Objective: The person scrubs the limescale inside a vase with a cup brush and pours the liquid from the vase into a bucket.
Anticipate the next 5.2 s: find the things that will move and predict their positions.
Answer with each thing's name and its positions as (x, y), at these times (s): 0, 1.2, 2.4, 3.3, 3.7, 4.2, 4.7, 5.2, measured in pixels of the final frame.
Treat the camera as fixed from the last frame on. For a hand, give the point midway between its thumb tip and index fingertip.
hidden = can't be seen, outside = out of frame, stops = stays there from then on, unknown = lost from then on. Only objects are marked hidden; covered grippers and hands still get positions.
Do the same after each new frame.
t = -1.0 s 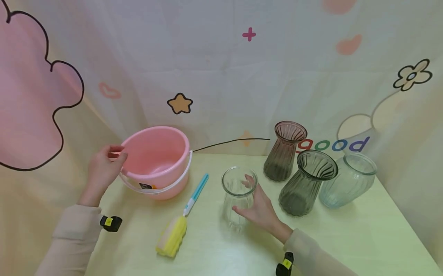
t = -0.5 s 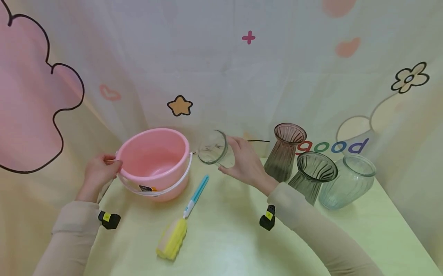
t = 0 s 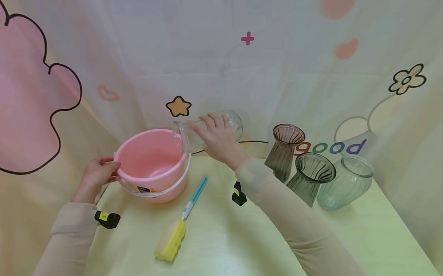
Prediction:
small clear glass vase: (209, 132) (209, 125) (228, 155) (225, 156) stops
left hand: (126, 158) (124, 158) (226, 158) (223, 158) (223, 158) (221, 159) (227, 171) (267, 187)
right hand: (200, 133) (201, 125) (229, 149) (225, 151) (225, 151) (228, 152) (243, 176) (288, 196)

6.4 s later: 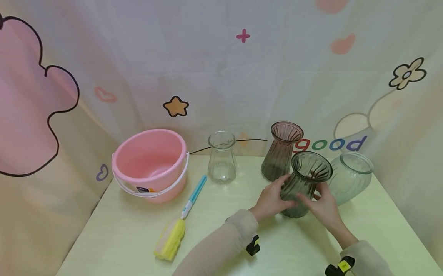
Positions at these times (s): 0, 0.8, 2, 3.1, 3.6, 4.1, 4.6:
dark grey ribbed glass vase: (304, 185) (256, 188) (240, 191) stops
yellow sponge cup brush with blue handle: (182, 218) (182, 218) (182, 218) (187, 214) (183, 213) (193, 199) (202, 138)
left hand: (291, 185) (248, 189) (221, 187) (208, 177) (212, 171) (214, 153) (203, 86)
right hand: (300, 181) (256, 184) (242, 186) stops

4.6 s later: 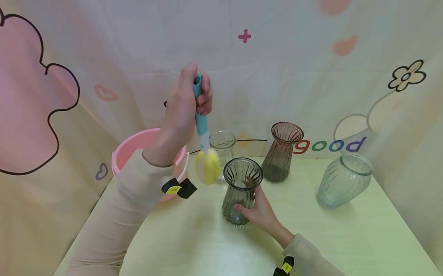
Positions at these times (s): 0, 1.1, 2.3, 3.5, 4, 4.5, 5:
yellow sponge cup brush with blue handle: (204, 136) (238, 150) (242, 178) (236, 169) (238, 184) (237, 175) (234, 162)
left hand: (205, 85) (237, 109) (248, 141) (234, 133) (239, 151) (235, 139) (230, 126)

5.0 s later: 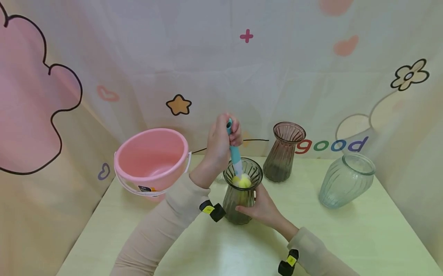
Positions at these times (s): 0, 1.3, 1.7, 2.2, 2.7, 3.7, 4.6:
yellow sponge cup brush with blue handle: (237, 162) (239, 165) (239, 163) (242, 184) (242, 185) (242, 182) (241, 179)
left hand: (233, 126) (238, 129) (237, 126) (244, 151) (242, 150) (242, 145) (240, 140)

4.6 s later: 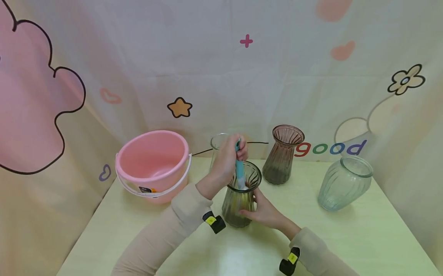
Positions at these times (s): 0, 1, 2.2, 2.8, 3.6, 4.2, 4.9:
yellow sponge cup brush with blue handle: (241, 179) (239, 183) (236, 163) (241, 183) (241, 186) (237, 166) (241, 184)
left hand: (240, 142) (237, 148) (234, 127) (240, 146) (241, 152) (236, 130) (240, 149)

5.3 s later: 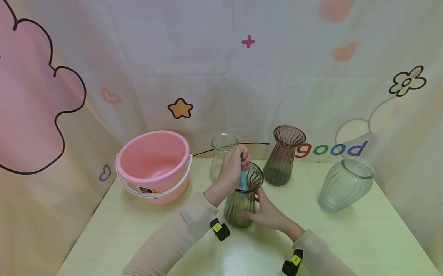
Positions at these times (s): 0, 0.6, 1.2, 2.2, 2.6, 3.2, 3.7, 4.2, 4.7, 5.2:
yellow sponge cup brush with blue handle: (243, 187) (243, 180) (240, 169) (245, 188) (245, 180) (242, 170) (245, 187) (244, 187) (241, 167) (241, 168)
left hand: (243, 152) (241, 142) (237, 133) (245, 155) (242, 142) (238, 136) (244, 153) (242, 152) (236, 129) (235, 133)

